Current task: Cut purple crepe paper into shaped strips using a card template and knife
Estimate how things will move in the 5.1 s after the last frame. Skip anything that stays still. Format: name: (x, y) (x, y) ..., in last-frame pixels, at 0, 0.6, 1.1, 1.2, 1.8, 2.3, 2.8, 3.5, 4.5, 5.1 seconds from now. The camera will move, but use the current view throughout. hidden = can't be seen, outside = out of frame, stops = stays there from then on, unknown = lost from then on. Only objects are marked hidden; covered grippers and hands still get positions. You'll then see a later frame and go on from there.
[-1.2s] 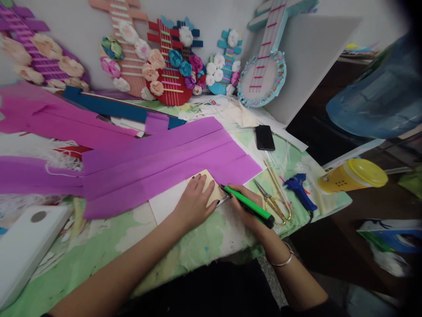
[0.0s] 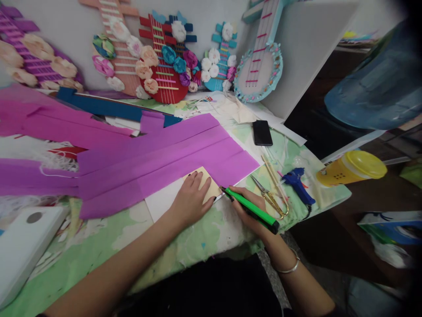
green craft knife: (251, 209) (249, 206) (249, 205) (249, 206) (250, 210) (251, 213) (253, 215) (256, 218) (261, 182) (208, 154)

